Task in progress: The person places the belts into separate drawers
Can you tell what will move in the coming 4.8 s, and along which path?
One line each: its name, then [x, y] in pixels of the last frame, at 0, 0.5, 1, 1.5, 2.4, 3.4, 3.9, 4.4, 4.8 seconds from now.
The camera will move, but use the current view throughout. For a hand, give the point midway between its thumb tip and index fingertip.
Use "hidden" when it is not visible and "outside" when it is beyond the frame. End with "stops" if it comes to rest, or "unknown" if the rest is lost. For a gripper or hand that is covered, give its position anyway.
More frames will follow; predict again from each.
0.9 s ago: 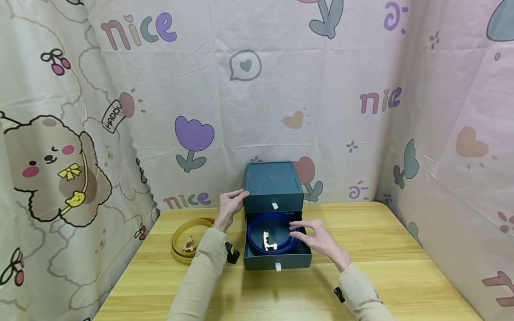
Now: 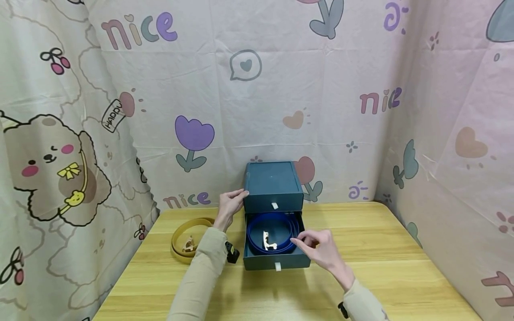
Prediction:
right hand: [291, 247] [283, 265] [277, 276] [274, 276] [274, 276] [272, 270] [272, 267] [272, 264] [271, 262]

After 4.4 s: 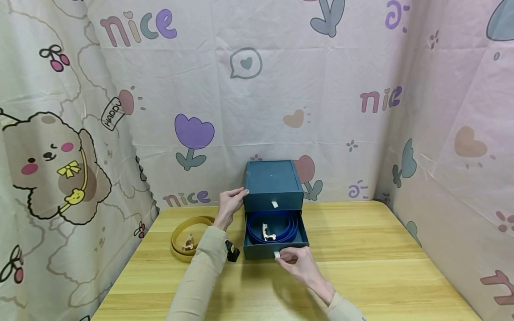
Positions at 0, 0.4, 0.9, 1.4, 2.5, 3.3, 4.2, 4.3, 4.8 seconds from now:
teal middle drawer with white tab: [275, 237] [276, 236] [275, 234] [275, 233] [275, 230] [275, 229] stops
right hand: [272, 262] [271, 260] [271, 257] [271, 254] [270, 248] [270, 244] [269, 241] stops

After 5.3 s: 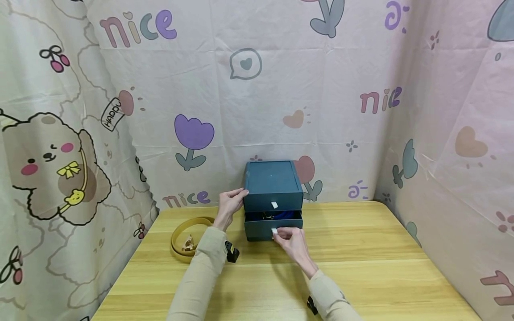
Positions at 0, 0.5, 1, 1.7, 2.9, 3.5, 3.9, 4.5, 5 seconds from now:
right hand: [269, 237] [269, 235] [269, 233] [269, 230] [269, 226] [268, 225] [269, 225] [278, 206] [293, 186]

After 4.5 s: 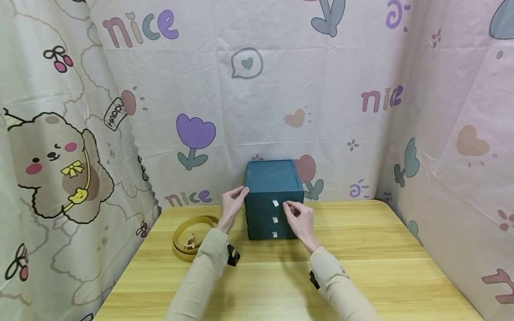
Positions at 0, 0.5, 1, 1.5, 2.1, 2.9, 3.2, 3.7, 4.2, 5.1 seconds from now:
left hand: [240, 189] [240, 204] [258, 230] [268, 238] [272, 238] [272, 239] [272, 240] [272, 243] [273, 246] [273, 253]
right hand: [279, 205] [294, 184] stops

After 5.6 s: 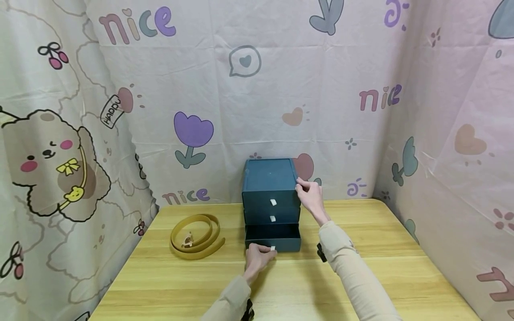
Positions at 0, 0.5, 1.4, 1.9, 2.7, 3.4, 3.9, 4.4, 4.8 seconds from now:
teal bottom drawer with white tab: [273, 238] [273, 239] [273, 241] [273, 243] [274, 245] [274, 248] [274, 249] stops
left hand: [270, 255] [271, 259] [271, 264] [271, 266] [272, 271] [272, 276] [272, 280] [273, 283] [273, 286]

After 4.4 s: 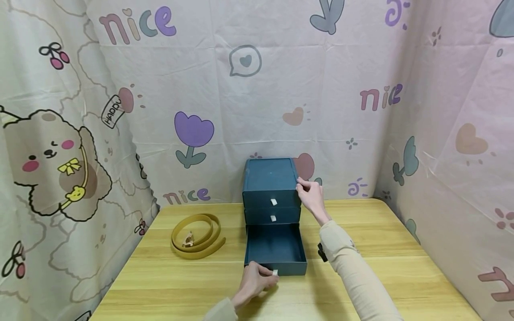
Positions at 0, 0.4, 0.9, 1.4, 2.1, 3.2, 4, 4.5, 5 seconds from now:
left hand: [273, 282] [274, 285] [274, 288] [274, 287] [259, 276] [211, 239] [208, 247] [210, 251] [211, 252]

